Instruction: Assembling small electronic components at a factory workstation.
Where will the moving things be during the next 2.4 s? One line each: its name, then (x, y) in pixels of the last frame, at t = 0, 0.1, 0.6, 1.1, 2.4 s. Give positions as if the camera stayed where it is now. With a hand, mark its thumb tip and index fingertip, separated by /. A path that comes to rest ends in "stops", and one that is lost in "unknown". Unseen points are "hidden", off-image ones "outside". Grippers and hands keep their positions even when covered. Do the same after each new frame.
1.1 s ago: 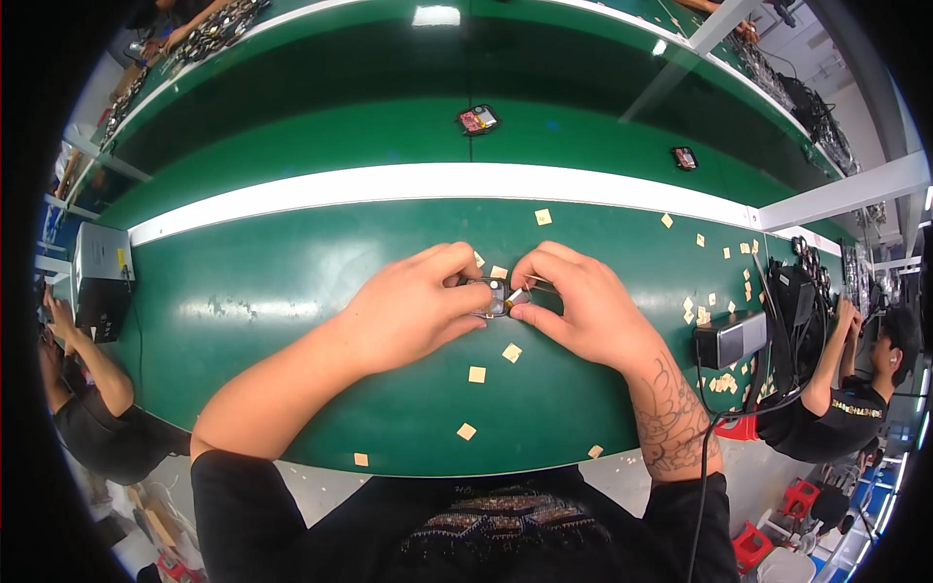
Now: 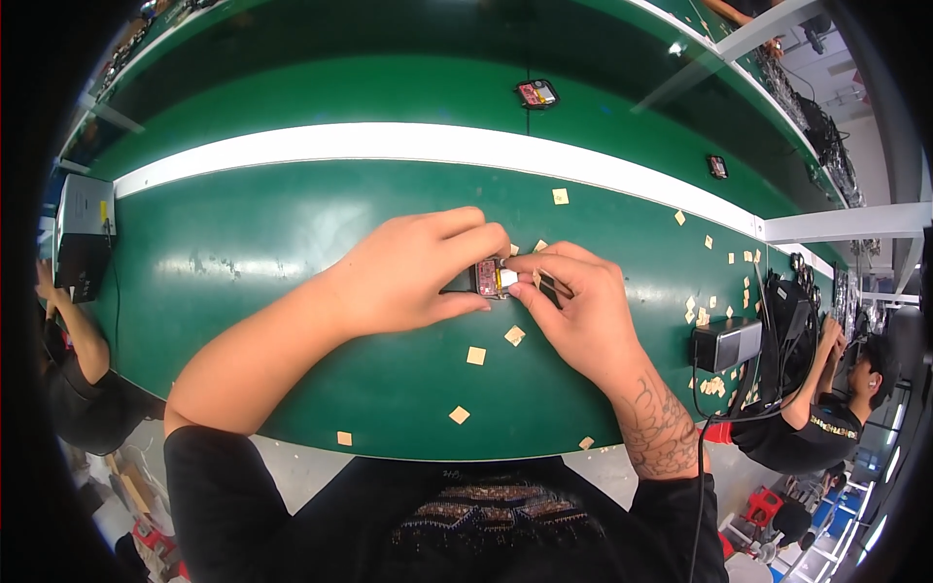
small black electronic module with red circuit board: (491, 278) (492, 277) (498, 273) (511, 288) (530, 325)
metal tweezers: (555, 287) (549, 290) (557, 277) (576, 270) (596, 288)
small yellow square of backing paper: (535, 278) (536, 276) (543, 266) (571, 238) (619, 255)
left hand: (479, 308)/(492, 257) (482, 309)/(491, 250) (482, 303)/(489, 246) (492, 321)/(492, 270) (498, 291)/(518, 255)
right hand: (517, 286)/(512, 268) (514, 284)/(508, 267) (520, 275)/(517, 247) (517, 286)/(509, 272) (529, 284)/(519, 254)

